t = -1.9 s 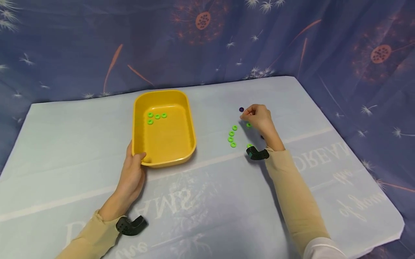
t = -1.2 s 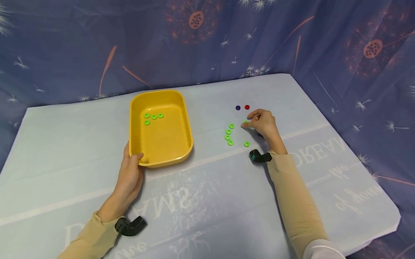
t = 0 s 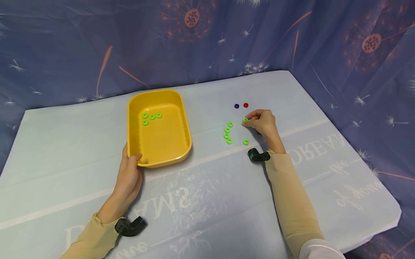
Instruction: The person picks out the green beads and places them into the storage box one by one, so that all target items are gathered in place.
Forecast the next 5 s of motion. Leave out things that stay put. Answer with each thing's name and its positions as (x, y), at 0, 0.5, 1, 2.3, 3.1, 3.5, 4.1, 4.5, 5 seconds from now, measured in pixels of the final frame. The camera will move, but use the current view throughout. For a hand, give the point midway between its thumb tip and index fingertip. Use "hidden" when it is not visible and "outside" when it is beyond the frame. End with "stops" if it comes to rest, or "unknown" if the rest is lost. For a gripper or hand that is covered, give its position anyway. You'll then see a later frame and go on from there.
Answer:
green ring bead: (245, 119) (244, 113) (187, 89) hidden hidden (155, 111) stops
right hand: (246, 121) (244, 114) (186, 92) (151, 106) (153, 108) (143, 93) (242, 101) (253, 123) (253, 128)

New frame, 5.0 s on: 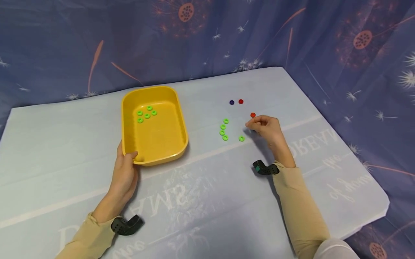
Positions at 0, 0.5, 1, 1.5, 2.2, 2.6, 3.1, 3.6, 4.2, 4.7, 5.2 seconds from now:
green ring bead: (242, 139) (242, 139) (242, 139) (242, 139) (241, 138) (241, 136) (234, 132) (191, 112) (144, 96) (140, 103) (137, 119)
right hand: (249, 125) (249, 130) (247, 134) (243, 139) (243, 140) (242, 138) (234, 133) (190, 114) (142, 97) (138, 104) (135, 120)

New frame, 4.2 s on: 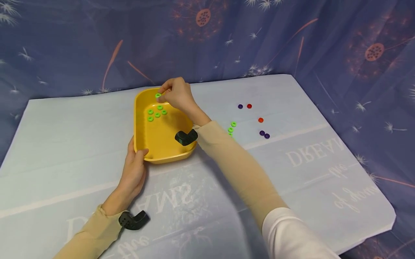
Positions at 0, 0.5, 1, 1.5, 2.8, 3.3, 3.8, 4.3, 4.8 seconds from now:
green ring bead: (158, 96) (153, 102) (149, 117) (149, 126) stops
right hand: (156, 96) (151, 103) (147, 118) (147, 126) (166, 101) (210, 112) (227, 120) (235, 119) (239, 120)

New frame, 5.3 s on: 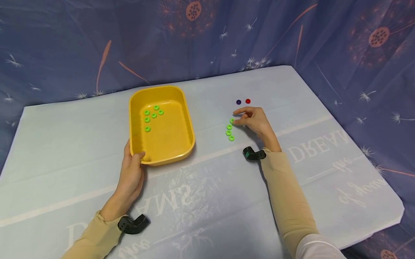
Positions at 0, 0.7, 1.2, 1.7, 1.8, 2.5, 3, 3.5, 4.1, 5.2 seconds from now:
green ring bead: (232, 121) (232, 121) (232, 120) (233, 121) (233, 119) (189, 100) (153, 110) (152, 122) (155, 127) (158, 126)
right hand: (234, 118) (233, 121) (234, 121) (235, 122) (234, 120) (188, 101) (150, 111) (151, 124) (154, 128) (159, 115)

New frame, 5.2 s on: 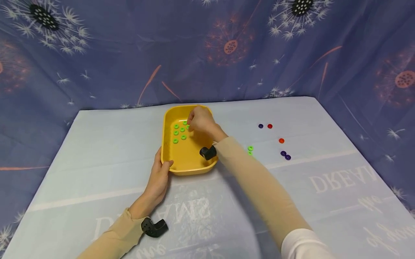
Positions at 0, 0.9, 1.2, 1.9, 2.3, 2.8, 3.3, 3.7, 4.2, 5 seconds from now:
green ring bead: (250, 148) (250, 148) (250, 148) (250, 148) (250, 148) (251, 148) (251, 147) (251, 147) (251, 146) (227, 124)
right hand: (188, 128) (236, 132) (248, 138) (257, 146) (256, 147) (254, 149) (254, 149) (254, 148) (254, 147) (228, 125)

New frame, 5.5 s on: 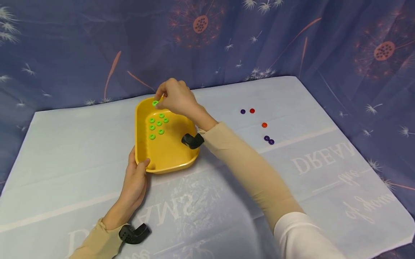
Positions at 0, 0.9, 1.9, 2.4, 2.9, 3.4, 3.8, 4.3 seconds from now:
green ring bead: (156, 104) hidden (167, 130) stops
right hand: (154, 104) (164, 122) (166, 120) (173, 111) (202, 107) (232, 122) (242, 134) (243, 141)

